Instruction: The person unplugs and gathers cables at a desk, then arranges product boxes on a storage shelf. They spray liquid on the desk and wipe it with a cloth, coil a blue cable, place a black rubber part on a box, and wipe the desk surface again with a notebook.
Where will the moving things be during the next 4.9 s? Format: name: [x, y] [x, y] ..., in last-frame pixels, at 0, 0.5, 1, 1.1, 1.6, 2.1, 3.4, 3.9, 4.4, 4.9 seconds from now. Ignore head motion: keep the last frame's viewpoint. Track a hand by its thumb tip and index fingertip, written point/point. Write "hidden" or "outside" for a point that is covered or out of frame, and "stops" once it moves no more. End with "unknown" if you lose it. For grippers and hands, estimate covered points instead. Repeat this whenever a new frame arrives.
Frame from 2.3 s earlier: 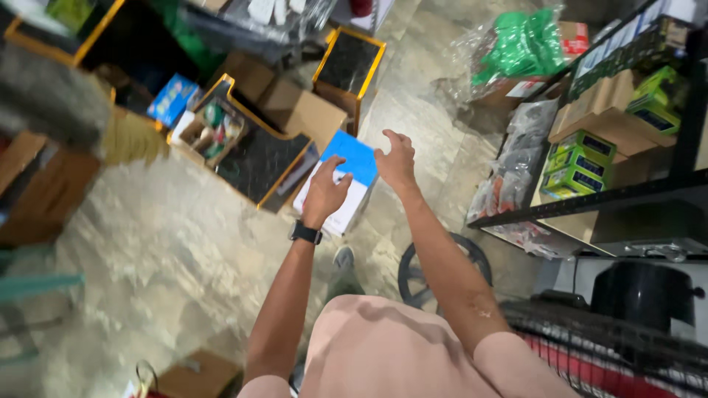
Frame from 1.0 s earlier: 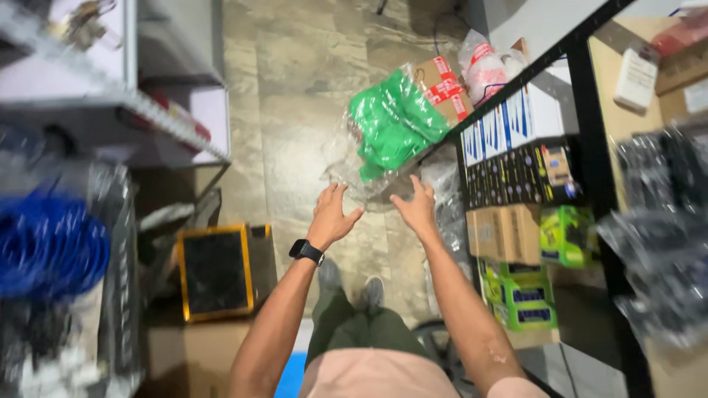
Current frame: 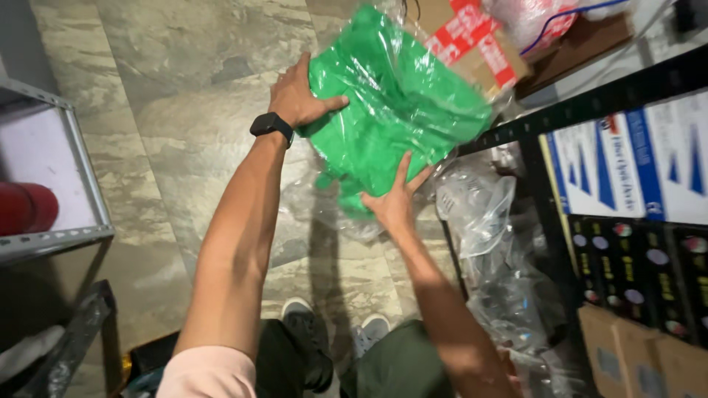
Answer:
green cloth in clear plastic bag: [387, 108] [394, 95] [448, 68] [448, 71] [441, 69] [439, 76] stops
cardboard box with red tape: [454, 57] [380, 22] [413, 9] [412, 11] outside stops
blue network cable: [553, 22] [553, 22] [553, 22] [553, 22] [553, 22] outside outside outside hidden hidden
left hand: [345, 103]/[302, 51] [371, 116]/[307, 110] [398, 96]/[364, 81] [402, 99]/[373, 86] [417, 28]/outside outside unknown
right hand: [360, 195]/[416, 149] [378, 173]/[375, 135] [396, 110]/[417, 84] [399, 113]/[417, 87] outside outside outside outside unknown

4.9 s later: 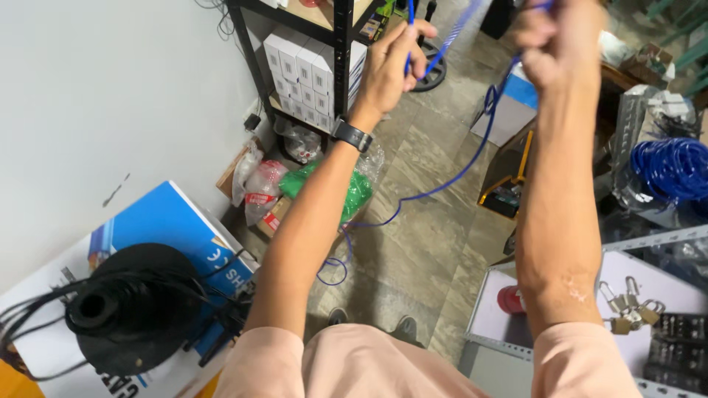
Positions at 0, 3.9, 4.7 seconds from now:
blue network cable: [448, 46] [425, 96] [399, 61]
left hand: [408, 30]/[429, 38] [398, 25]/[400, 64] [345, 21]/[365, 52]

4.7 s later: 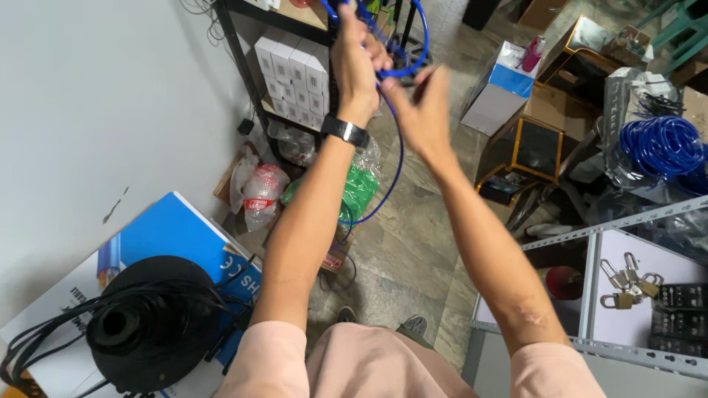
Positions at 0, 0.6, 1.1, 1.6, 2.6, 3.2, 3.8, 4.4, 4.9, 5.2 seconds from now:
blue network cable: [393, 50] [360, 38] [374, 38] [407, 29] outside [397, 22] outside outside [415, 10] outside
left hand: [343, 10]/[364, 40] outside/[299, 12] [360, 8]/[368, 35] [408, 12]/[421, 27] outside outside/[413, 15] outside outside outside/[420, 16] outside
right hand: [393, 80]/[417, 81] [399, 156]/[396, 173] [457, 49]/[452, 45] outside [451, 87]/[448, 103] outside [426, 90]/[437, 78] [462, 36]/[456, 51] outside/[448, 7] [402, 112]/[405, 99]

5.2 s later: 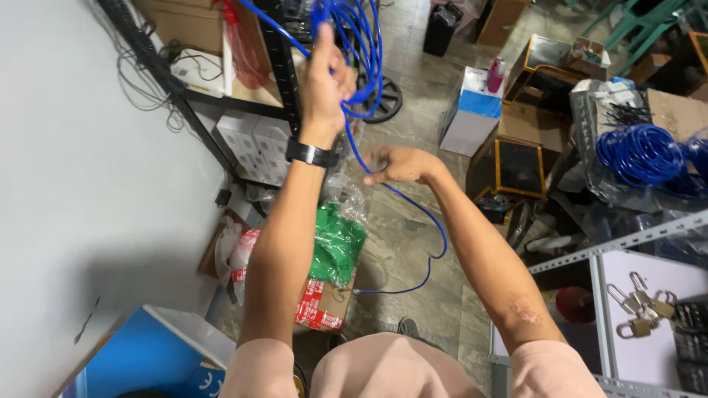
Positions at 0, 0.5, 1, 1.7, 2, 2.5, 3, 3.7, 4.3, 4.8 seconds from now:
blue network cable: [352, 57] [324, 60] [361, 71] [335, 45] [328, 42] [337, 77] [334, 95] [347, 109] [358, 120] [342, 103]
left hand: [317, 29]/[327, 66] [266, 19]/[282, 58] [369, 70]/[375, 84] [303, 35]/[312, 51] [249, 12]/[271, 39] [265, 45]/[271, 73] [290, 76]/[283, 85] [315, 94]/[319, 92] [325, 93]/[340, 85] [333, 80]/[344, 78]
right hand: [367, 182]/[368, 167] [411, 171]/[424, 188] [409, 52]/[397, 53] [370, 136]/[375, 133] [399, 163]/[405, 167] [416, 113]/[409, 91] [408, 96]/[396, 71] [382, 68]/[374, 86] [384, 66]/[373, 73] [370, 68]/[379, 84]

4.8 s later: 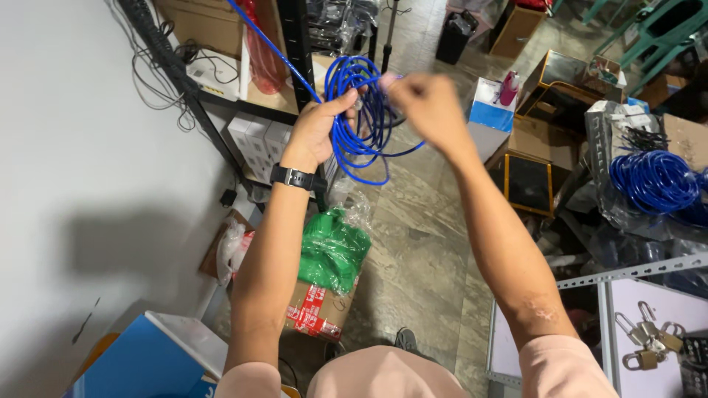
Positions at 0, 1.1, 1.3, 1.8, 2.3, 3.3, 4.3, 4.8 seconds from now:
blue network cable: [361, 115] [384, 75] [385, 86] [364, 57] [369, 55] [351, 53] outside outside
left hand: [353, 91]/[363, 89] [323, 61]/[338, 66] [336, 76]/[345, 86] [318, 73]/[328, 69] [327, 70]/[337, 83] [336, 89]/[340, 89] outside outside
right hand: [393, 82]/[399, 98] [402, 111]/[397, 107] [400, 97]/[393, 95] [428, 72]/[401, 60] [389, 79]/[439, 26] [374, 85]/[387, 68] [354, 2]/outside outside

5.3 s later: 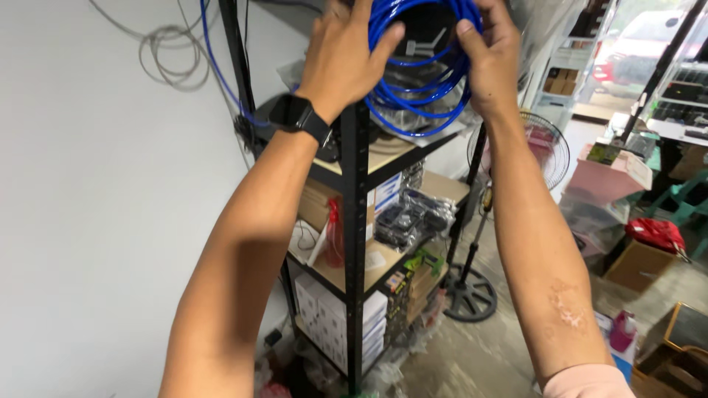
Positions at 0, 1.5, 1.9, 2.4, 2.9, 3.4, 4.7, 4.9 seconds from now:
left hand: [395, 29]/outside [220, 209]/[188, 193] outside outside outside outside outside outside
right hand: [461, 24]/[466, 1] [238, 202]/[235, 198] outside outside outside outside unknown

